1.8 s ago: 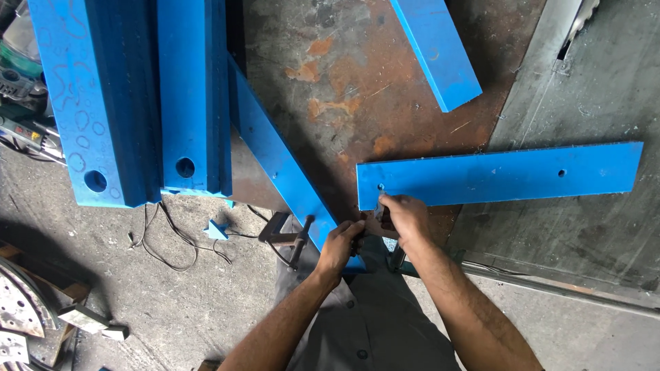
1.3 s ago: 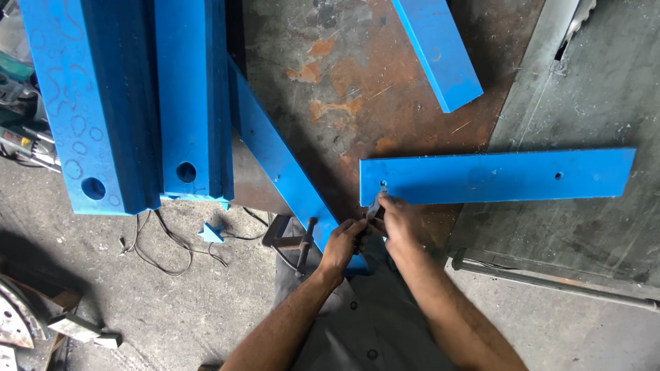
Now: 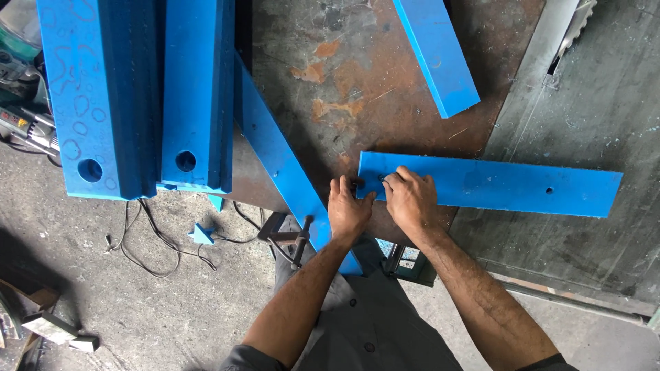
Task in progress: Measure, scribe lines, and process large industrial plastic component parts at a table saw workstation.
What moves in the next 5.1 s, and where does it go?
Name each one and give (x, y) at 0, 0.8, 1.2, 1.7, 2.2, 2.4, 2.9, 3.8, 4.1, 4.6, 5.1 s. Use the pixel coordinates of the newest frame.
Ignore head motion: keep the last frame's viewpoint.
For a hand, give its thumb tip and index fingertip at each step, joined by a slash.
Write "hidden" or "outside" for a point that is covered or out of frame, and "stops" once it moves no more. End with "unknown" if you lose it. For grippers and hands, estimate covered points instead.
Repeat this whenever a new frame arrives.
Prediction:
small metal blade: (385, 180) (380, 202) (378, 211) (391, 197) (388, 181) (387, 178) (388, 180) (389, 186) (387, 187) (388, 190) (405, 186)
left hand: (375, 194)/(356, 182) (372, 197)/(358, 190) (371, 196)/(353, 189) (382, 207)/(351, 153) (383, 211)/(357, 152) (382, 212)/(358, 152) (382, 210)/(359, 154) (381, 209)/(356, 154) (378, 203)/(353, 153) (375, 213)/(354, 157) (393, 187)/(375, 175)
right hand: (384, 184)/(388, 182) (375, 203)/(382, 188) (382, 205)/(387, 205) (392, 197)/(391, 199) (393, 182)/(392, 176) (392, 177)/(388, 173) (395, 184)/(390, 177) (388, 189)/(391, 187) (386, 191)/(389, 190) (388, 194)/(391, 191) (405, 190)/(406, 185)

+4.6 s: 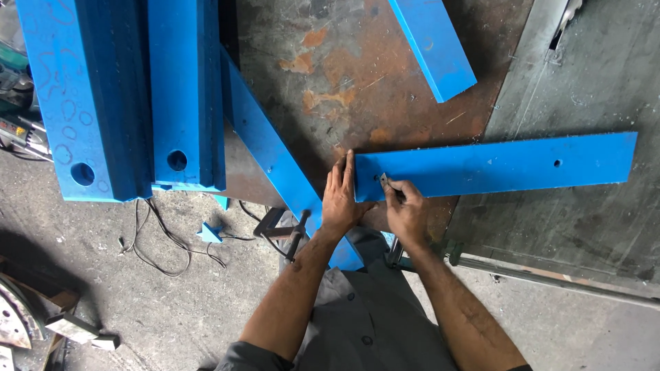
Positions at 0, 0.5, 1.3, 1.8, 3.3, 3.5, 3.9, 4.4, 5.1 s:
flat blue plastic bar with two holes: (494, 167) (498, 169) (502, 171) (505, 168) (506, 167) (509, 170) stops
small metal blade: (387, 182) (404, 178) (404, 178) (402, 178) (413, 184) (411, 180) (405, 192) (403, 191) (395, 188)
left hand: (374, 207)/(349, 150) (391, 179)/(372, 168) (384, 183)/(379, 178) (387, 176)/(377, 172) (397, 184)/(392, 179) (384, 186)/(389, 180) (373, 196)/(387, 179) (376, 187)/(389, 173) (376, 186)/(389, 170)
right hand: (386, 187)/(389, 184) (404, 182)/(406, 178) (403, 183)/(405, 179) (402, 182)/(405, 179) (406, 183)/(407, 180) (408, 183)/(410, 180) (401, 187)/(404, 182) (399, 184)/(402, 183) (393, 186)/(396, 186)

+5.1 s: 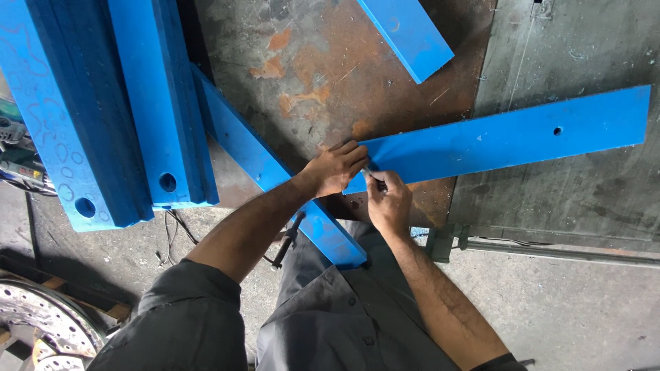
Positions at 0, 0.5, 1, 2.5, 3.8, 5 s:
flat blue plastic bar with two holes: (495, 141) (491, 141) (485, 142) (480, 145) (479, 139) (440, 135)
small metal blade: (370, 176) (377, 171) (372, 158) (369, 152) (358, 185) (350, 222)
left hand: (354, 176)/(365, 157) (360, 171)/(364, 164) (361, 178)/(348, 169) (342, 183)/(340, 188) (332, 197)/(339, 150) (326, 229)/(323, 196)
right hand: (368, 174)/(372, 174) (376, 175)/(378, 174) (372, 157)/(376, 151) (371, 154)/(373, 150) (354, 183)/(360, 183) (348, 226)/(352, 227)

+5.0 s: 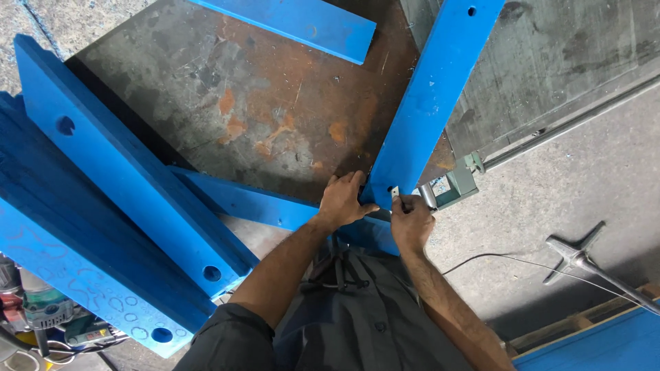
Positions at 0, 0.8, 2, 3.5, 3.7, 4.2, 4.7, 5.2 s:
flat blue plastic bar with two holes: (441, 82) (438, 81) (438, 88) (443, 68) (448, 66) (446, 61) (444, 65) (392, 123)
small metal blade: (396, 196) (399, 199) (379, 208) (453, 197) (450, 193) (450, 183) (448, 179) (444, 178)
left hand: (377, 212)/(361, 184) (376, 211)/(360, 182) (355, 202)/(362, 192) (389, 188)/(376, 158) (388, 184)/(376, 152) (385, 183)/(379, 158) (368, 178)/(359, 145) (312, 219)/(276, 187)
right hand: (395, 200)/(400, 200) (398, 199)/(400, 197) (385, 195)/(382, 199) (457, 199)/(455, 197) (454, 194)/(452, 193) (453, 186)/(452, 184) (454, 185)/(451, 176) (447, 173)/(438, 169)

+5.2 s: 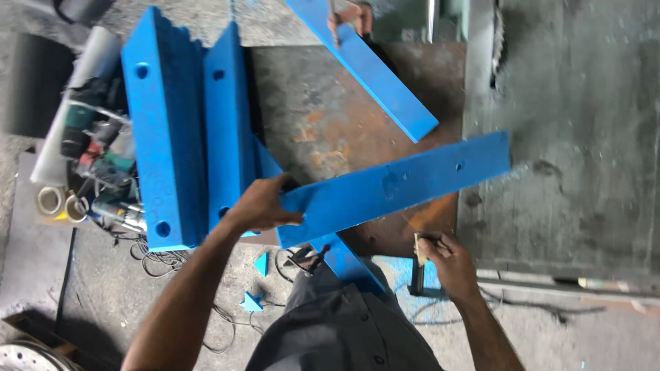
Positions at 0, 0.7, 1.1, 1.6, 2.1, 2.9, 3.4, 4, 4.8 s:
flat blue plastic bar with two holes: (397, 187) (311, 152) (282, 105) (182, 210) (202, 222) (205, 226) (201, 235) stops
small metal blade: (420, 248) (424, 214) (448, 192) (395, 163) (298, 192) (178, 150) (194, 150) (200, 150) (208, 154)
left hand: (302, 220)/(290, 186) (270, 170)/(243, 108) (216, 128)/(197, 77) (62, 180)/(88, 129) (189, 173)/(202, 167) (203, 194)/(165, 145) (210, 193)/(178, 148) (212, 193)/(182, 147) (208, 188)/(166, 143)
right hand: (423, 245)/(419, 240) (427, 202)/(424, 197) (454, 188)/(451, 181) (397, 157)/(396, 148) (294, 184)/(296, 170) (181, 151)/(177, 144) (198, 150)/(193, 146) (200, 151)/(200, 145) (208, 156)/(210, 150)

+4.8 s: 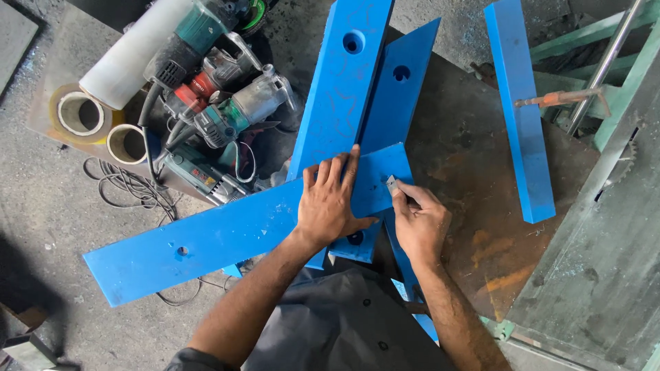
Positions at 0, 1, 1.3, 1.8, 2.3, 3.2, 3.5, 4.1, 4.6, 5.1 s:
flat blue plastic bar with two holes: (251, 226) (272, 249) stops
small metal blade: (393, 187) (385, 181) (376, 189) (402, 183) (389, 180) (397, 177) (391, 169) (387, 176) (391, 168) (387, 168)
left hand: (370, 223)/(352, 148) (353, 232)/(327, 166) stops
right hand: (395, 192)/(396, 183) (384, 183)/(384, 178) (380, 183)/(380, 179) (403, 186)/(404, 181) (387, 184)/(389, 181) (403, 178)/(404, 171) (396, 172)/(397, 166) (391, 176)/(391, 174) (394, 170)/(394, 164) (390, 170)/(392, 165)

